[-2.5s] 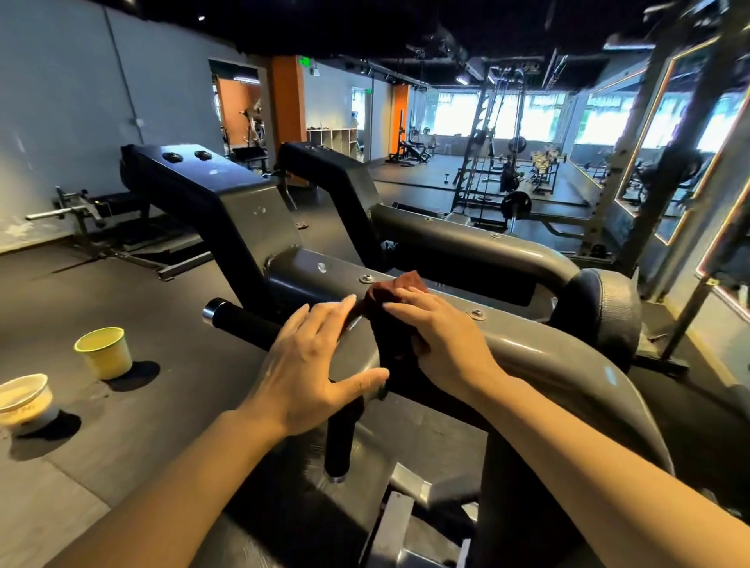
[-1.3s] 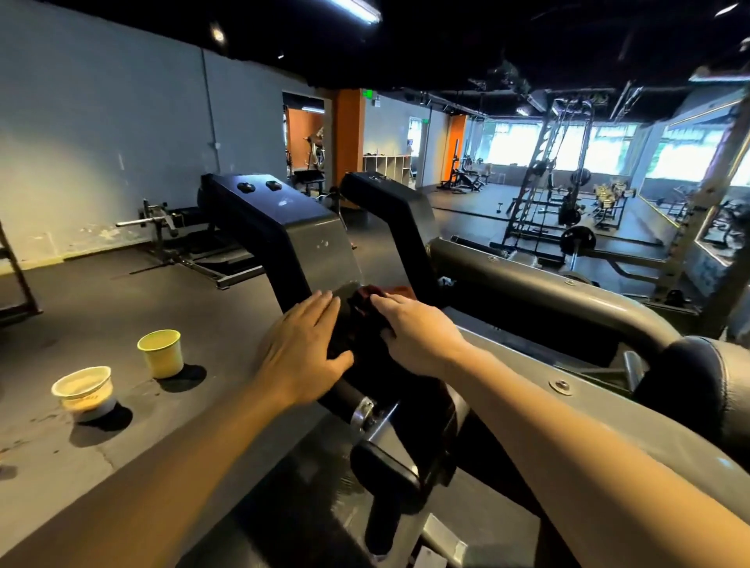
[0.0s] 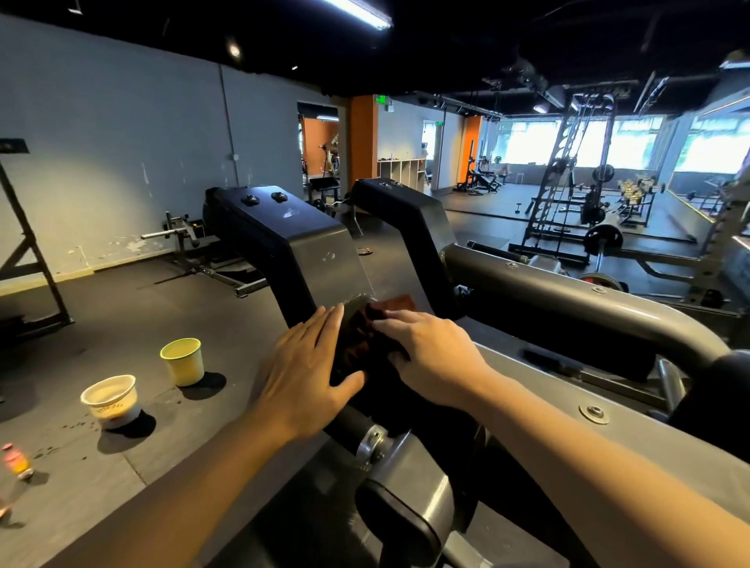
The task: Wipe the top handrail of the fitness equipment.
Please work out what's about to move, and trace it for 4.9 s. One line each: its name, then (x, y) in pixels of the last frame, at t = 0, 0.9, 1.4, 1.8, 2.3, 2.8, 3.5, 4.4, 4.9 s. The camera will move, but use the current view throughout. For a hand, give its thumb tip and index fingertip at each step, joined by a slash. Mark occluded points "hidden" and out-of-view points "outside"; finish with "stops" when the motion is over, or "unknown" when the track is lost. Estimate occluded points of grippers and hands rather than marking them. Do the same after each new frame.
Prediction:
dark red cleaning cloth: (382, 314) (337, 257) (349, 253) (348, 239) (289, 210) (275, 202) (267, 197) (286, 202) (374, 308)
left hand: (366, 369)/(341, 294) (322, 316)/(299, 259) (317, 325)/(290, 258) (312, 319)/(294, 250) (317, 265)/(268, 217) (313, 262)/(255, 206) (318, 258)/(257, 205) (310, 262)/(256, 207) (346, 353)/(326, 299)
right hand: (387, 350)/(365, 316) (319, 301)/(308, 252) (359, 287)/(344, 247) (348, 278)/(334, 242) (303, 212)/(286, 207) (282, 214)/(273, 215) (278, 216)/(259, 197) (299, 217)/(271, 203) (387, 343)/(360, 313)

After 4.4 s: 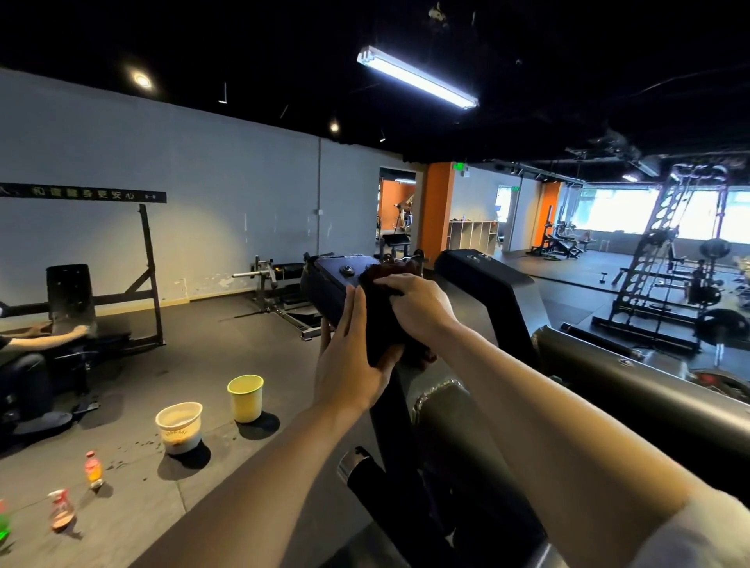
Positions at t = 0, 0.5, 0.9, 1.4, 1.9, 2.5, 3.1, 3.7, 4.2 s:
dark red cleaning cloth: (384, 279) (472, 409) (564, 535) outside outside hidden outside outside outside
left hand: (403, 343)/(357, 283) (440, 463)/(423, 395) outside/(530, 560) outside outside outside outside outside outside
right hand: (396, 295)/(369, 278) (488, 457)/(455, 412) outside/(524, 560) outside outside unknown

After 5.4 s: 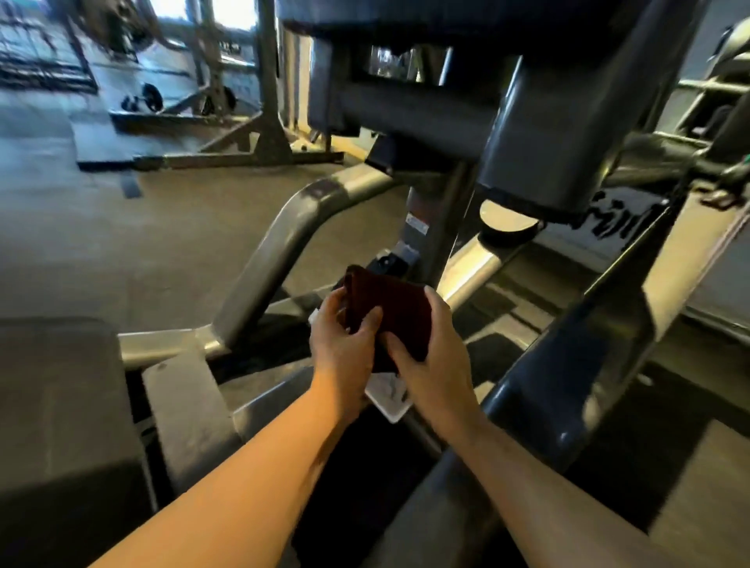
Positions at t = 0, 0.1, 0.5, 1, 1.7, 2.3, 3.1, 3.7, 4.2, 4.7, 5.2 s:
dark red cleaning cloth: (389, 312) (402, 275) (562, 150) (488, 137) (469, 544) outside outside outside outside outside outside
left hand: (377, 307)/(359, 287) (391, 267)/(365, 243) (553, 168)/(562, 120) (469, 145)/(484, 108) (452, 543)/(448, 520) outside outside outside outside outside outside
right hand: (384, 332)/(418, 283) (412, 285)/(436, 255) (571, 192)/(585, 151) (564, 197)/(598, 148) outside/(491, 522) outside outside outside outside outside outside

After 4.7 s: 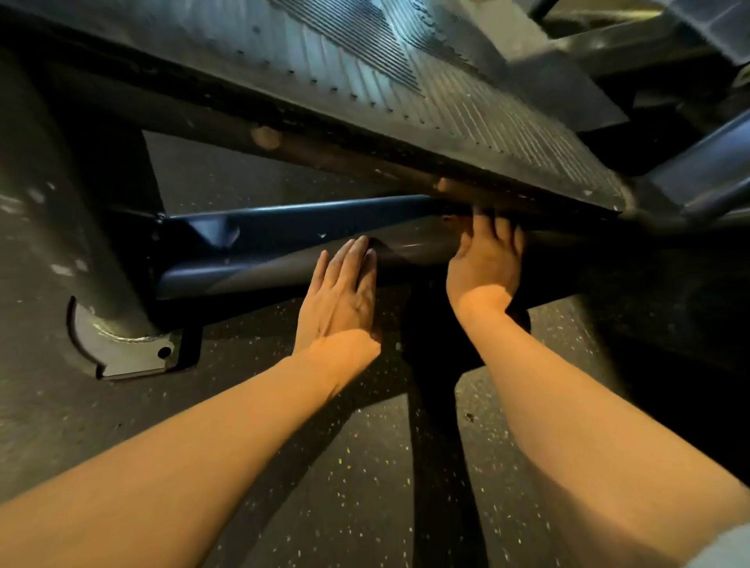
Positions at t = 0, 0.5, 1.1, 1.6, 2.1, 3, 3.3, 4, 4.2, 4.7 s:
dark red cleaning cloth: (458, 223) (430, 221) (266, 238) (356, 233) (226, 236) (214, 253) (177, 236) (167, 266) (182, 301) (176, 168)
left hand: (379, 320)/(375, 234) (373, 304)/(331, 243) (258, 310)/(237, 260) (250, 329)/(244, 258) (203, 326)/(200, 268) (185, 321)/(188, 274) (147, 342)/(129, 283) (149, 360)/(125, 295) (157, 357)/(123, 275) (154, 275)/(66, 128)
right hand: (472, 236)/(482, 202) (438, 236)/(444, 201) (269, 270)/(262, 234) (370, 275)/(369, 217) (247, 277)/(234, 237) (236, 275)/(220, 239) (163, 281)/(151, 225) (174, 271)/(155, 248) (210, 319)/(178, 271) (201, 164)/(186, 153)

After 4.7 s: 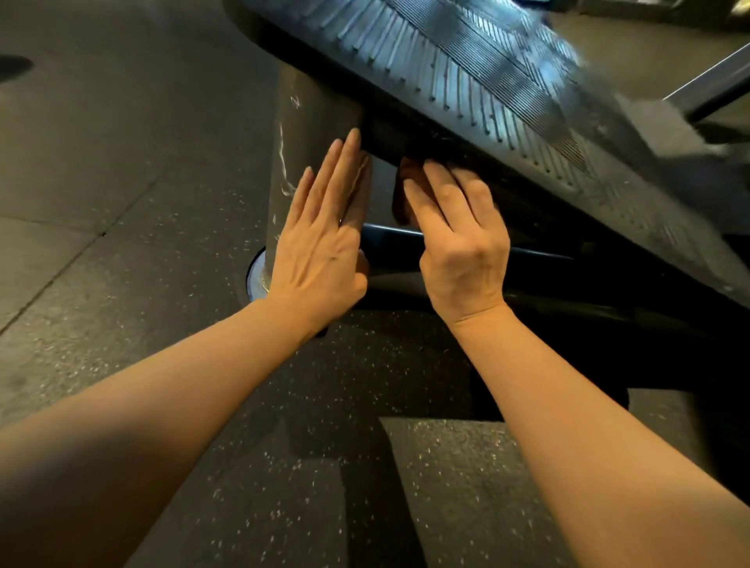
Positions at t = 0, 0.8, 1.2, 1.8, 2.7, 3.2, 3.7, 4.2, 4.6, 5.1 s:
dark red cleaning cloth: (410, 187) (403, 182) (396, 199) (521, 243) (506, 221) (571, 310) (634, 299) (351, 273) (312, 159) (318, 168)
left hand: (354, 255)/(361, 151) (365, 258)/(382, 162) (361, 254)/(377, 163) (440, 289)/(475, 212) (436, 288)/(482, 209) (475, 312)/(538, 246) (507, 315)/(575, 252) (366, 288)/(343, 250) (315, 186)/(310, 134) (334, 193)/(338, 165)
right hand: (431, 189)/(418, 179) (432, 189)/(412, 167) (421, 202)/(408, 178) (495, 268)/(523, 252) (499, 252)/(514, 226) (564, 324)/(578, 313) (618, 314)/(673, 302) (356, 306)/(364, 272) (342, 218)/(362, 177) (361, 225)/(369, 189)

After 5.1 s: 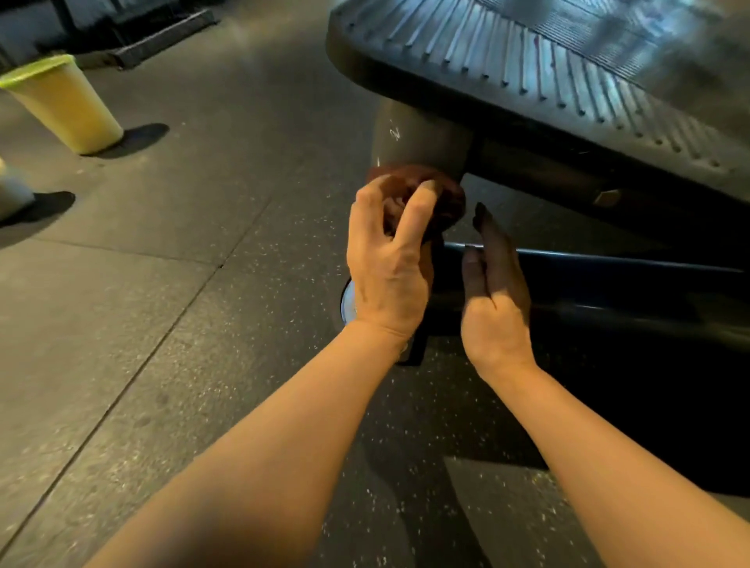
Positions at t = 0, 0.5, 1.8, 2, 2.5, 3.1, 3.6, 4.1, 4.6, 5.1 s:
dark red cleaning cloth: (420, 197) (411, 232) (392, 275) (383, 276) (417, 250) (364, 326) (350, 288) (367, 276) (334, 233) (352, 256)
left hand: (436, 221)/(441, 193) (426, 252)/(434, 231) (396, 291)/(398, 272) (393, 295)/(395, 281) (419, 261)/(413, 242) (354, 339)/(356, 314) (366, 297)/(345, 284) (380, 284)/(362, 266) (371, 248)/(359, 222) (370, 264)/(350, 248)
right hand: (465, 252)/(472, 211) (447, 257)/(442, 230) (435, 287)/(434, 254) (428, 291)/(431, 259) (442, 286)/(432, 265) (415, 321)/(411, 304) (425, 304)/(416, 265) (441, 282)/(407, 240) (440, 285)/(406, 243) (438, 291)/(405, 244)

